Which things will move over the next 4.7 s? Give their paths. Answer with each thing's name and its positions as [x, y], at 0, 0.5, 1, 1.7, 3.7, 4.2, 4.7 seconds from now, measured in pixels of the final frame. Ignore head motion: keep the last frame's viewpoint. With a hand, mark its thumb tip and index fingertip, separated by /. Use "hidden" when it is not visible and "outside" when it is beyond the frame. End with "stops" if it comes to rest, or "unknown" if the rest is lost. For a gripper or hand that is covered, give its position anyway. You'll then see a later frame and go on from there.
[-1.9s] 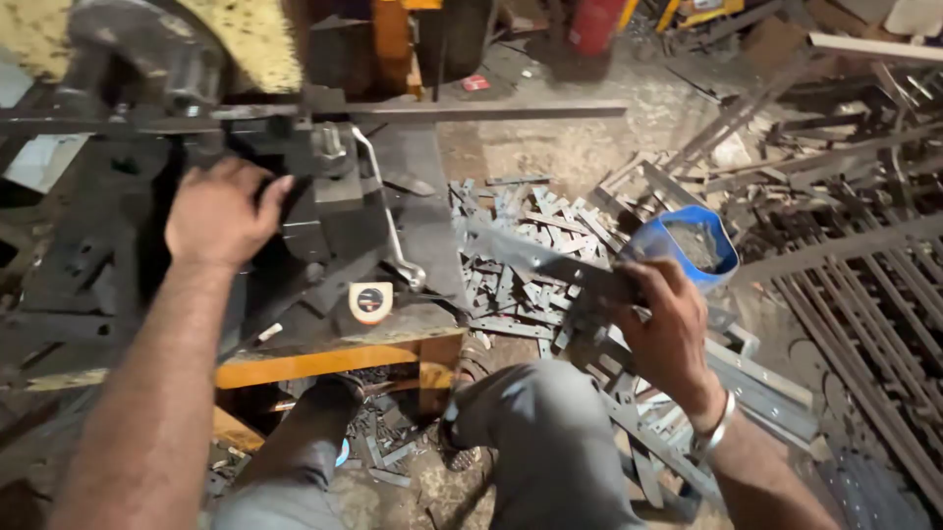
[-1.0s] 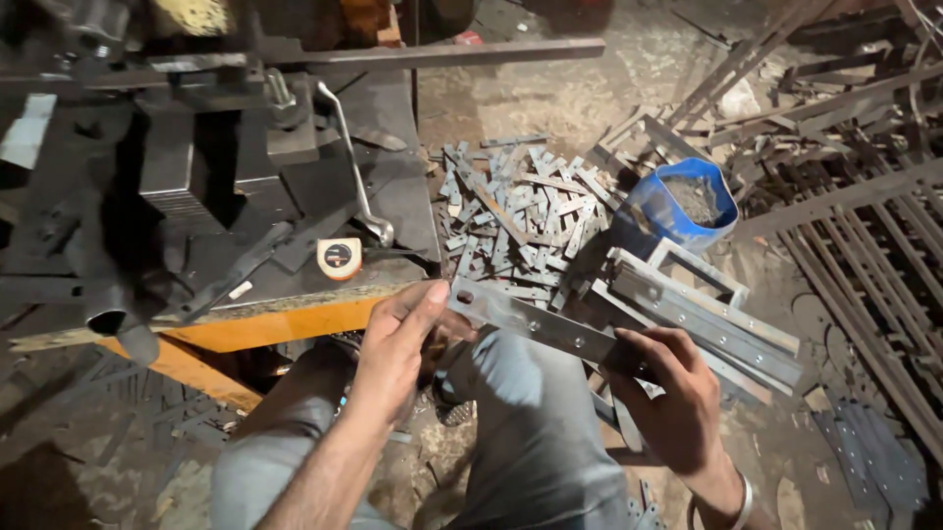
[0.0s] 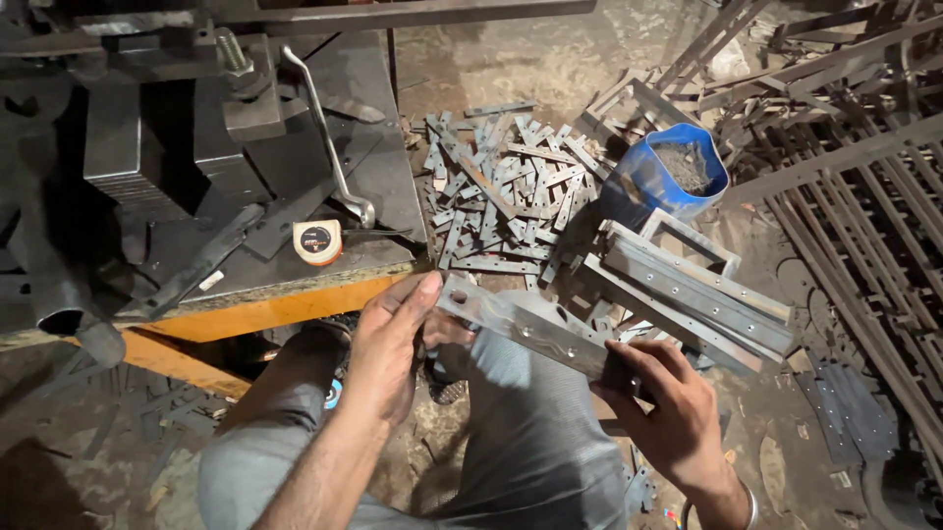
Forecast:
flat steel strip with punched holes: [557, 337] [555, 336] [558, 336] [558, 338] [637, 362] stops
flat steel strip with punched holes: [695, 296] [695, 296] [695, 296] [695, 296] [695, 296] [695, 296] [732, 277]
right hand: [598, 387]/[609, 342] [598, 386]/[609, 339] [611, 368]/[630, 336] [607, 375]/[626, 336] [671, 341]/[688, 320] [660, 318]/[677, 298] [705, 319]/[714, 296]

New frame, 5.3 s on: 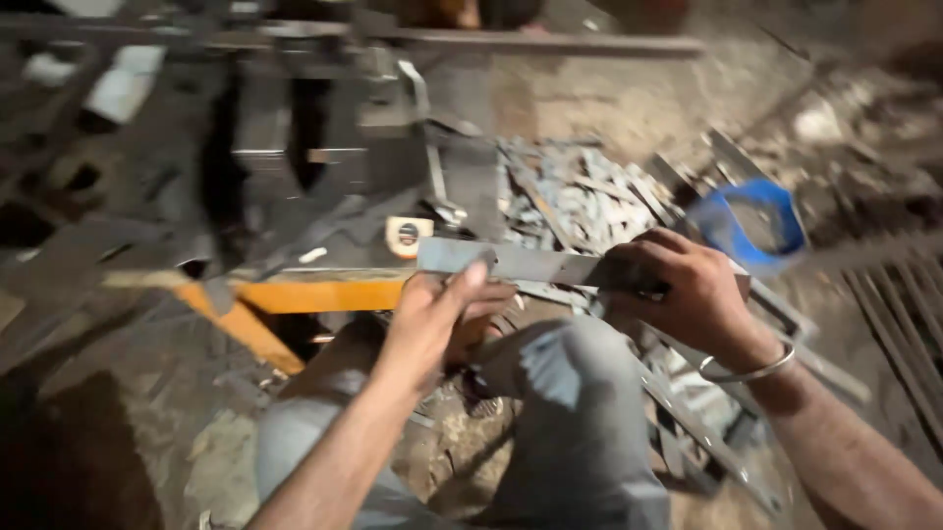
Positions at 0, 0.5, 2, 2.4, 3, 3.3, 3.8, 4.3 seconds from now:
flat steel strip with punched holes: [582, 269] [555, 66] [731, 301] [693, 280] [512, 88] [485, 63] [449, 52] [445, 51]
left hand: [470, 267]/[485, 273] [358, 97]/[353, 93] unknown
right hand: [613, 294]/[617, 249] [584, 104]/[591, 65] [749, 335]/[770, 309] [712, 315]/[725, 290] [539, 107]/[546, 80] [490, 84]/[493, 65] [466, 71]/[476, 38] [462, 76]/[467, 41]

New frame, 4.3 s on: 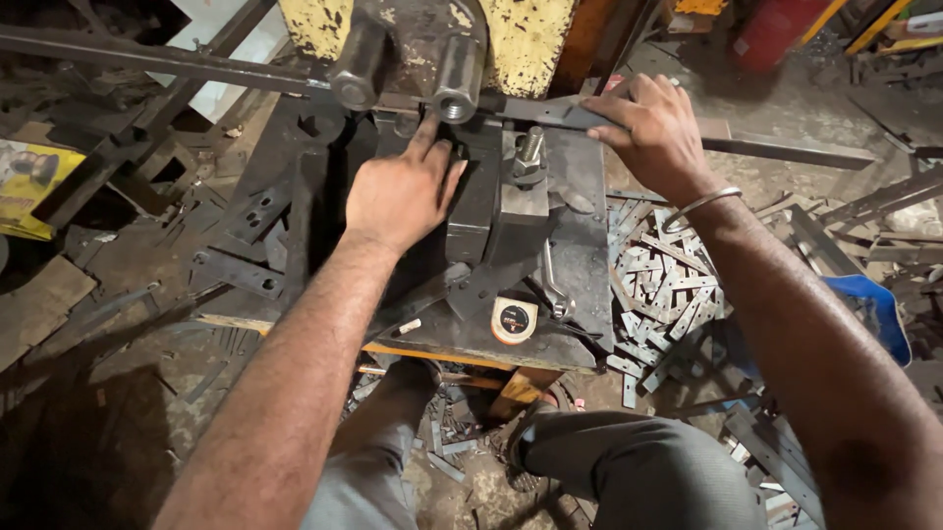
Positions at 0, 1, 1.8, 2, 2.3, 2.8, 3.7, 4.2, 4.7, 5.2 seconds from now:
flat steel strip with punched holes: [575, 115] [569, 115] [562, 114] [561, 113] [557, 111] [570, 114] [569, 106] [598, 110] [579, 112] [579, 116]
left hand: [461, 168]/[437, 152] [469, 172]/[430, 162] [470, 171]/[428, 163] [469, 171]/[431, 161] [470, 171]/[429, 163] [471, 172]/[430, 161] [462, 176]/[432, 174] [451, 170]/[427, 179] [436, 176]/[423, 180] [431, 177]/[419, 182]
right hand: [585, 140]/[593, 104] [580, 138]/[579, 108] [580, 134]/[577, 105] [580, 134]/[576, 107] [574, 137]/[575, 107] [581, 135]/[580, 107] [592, 127]/[578, 97] [624, 130]/[617, 98] [600, 132]/[591, 102] [597, 137]/[584, 106]

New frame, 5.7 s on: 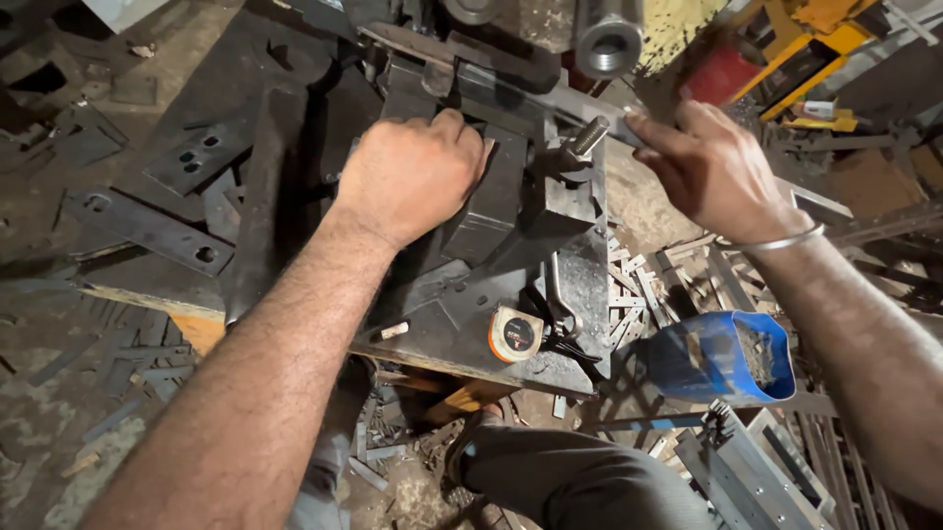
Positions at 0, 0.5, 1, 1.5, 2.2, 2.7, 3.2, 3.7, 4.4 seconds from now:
flat steel strip with punched holes: [626, 125] [672, 157] [743, 282] [772, 323] [760, 334] [759, 338] [754, 331] [763, 341] [769, 350]
left hand: [467, 154]/[448, 157] [470, 152]/[447, 158] [487, 163]/[450, 169] [172, 434]/[160, 435] [99, 523]/[91, 529] [90, 529]/[87, 525] [89, 512]/[85, 503] unknown
right hand: [642, 159]/[637, 118] [685, 186]/[676, 150] [769, 318]/[766, 279] [810, 366]/[805, 322] [802, 383]/[796, 334] [798, 385]/[790, 336] [791, 375]/[786, 327] [798, 386]/[792, 338] [806, 394]/[798, 344]

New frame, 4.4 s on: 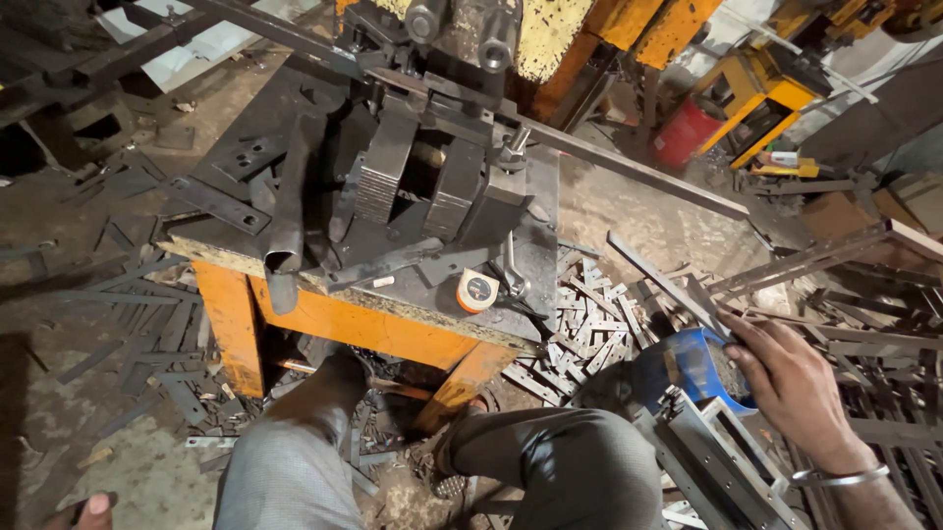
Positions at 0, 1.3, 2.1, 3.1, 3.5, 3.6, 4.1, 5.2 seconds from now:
flat steel strip with punched holes: [704, 317] [609, 173] [584, 131] stops
left hand: [56, 456]/[51, 450] [139, 452]/[127, 447] [501, 155]/[487, 141] [498, 146]/[470, 144] [502, 147]/[468, 151] [501, 147]/[468, 150] [505, 164]/[477, 165] [505, 165]/[467, 163]
right hand: [734, 349]/[726, 310] [624, 196]/[618, 175] [591, 150]/[590, 130] [588, 152]/[594, 135] [587, 151]/[594, 136] [588, 148]/[593, 135] [584, 156]/[588, 137] [580, 144]/[583, 127]

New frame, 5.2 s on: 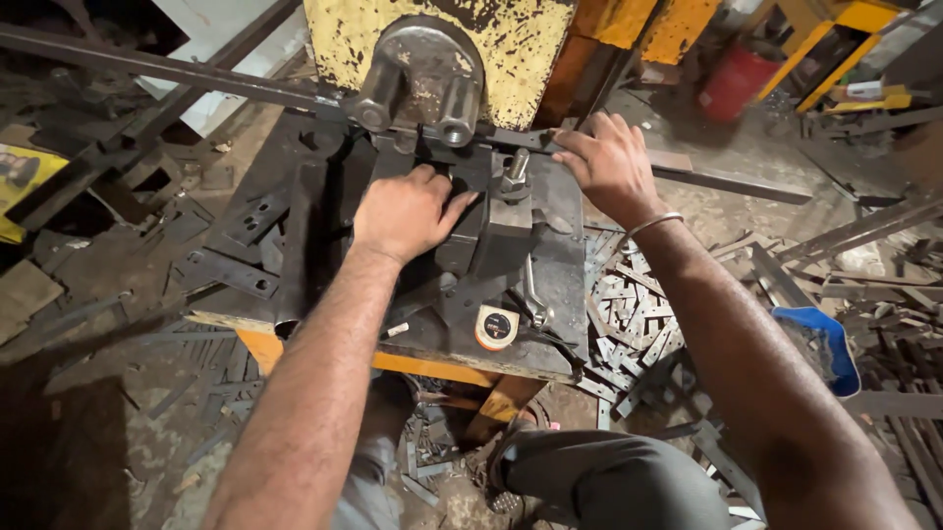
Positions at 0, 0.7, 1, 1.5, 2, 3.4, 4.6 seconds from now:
flat steel strip with punched holes: [560, 144] [606, 174] [688, 248] [701, 321] [609, 341] [557, 134] [552, 135]
left hand: [472, 198]/[436, 201] [472, 199]/[436, 199] [465, 197]/[431, 199] [437, 186]/[423, 200] [560, 309]/[571, 317] [462, 186]/[444, 169] [469, 186]/[437, 166]
right hand: [555, 158]/[556, 138] [600, 191]/[603, 163] [690, 266]/[702, 239] [708, 342]/[729, 308] [639, 351]/[631, 340] [568, 149]/[573, 125] [555, 149]/[569, 127]

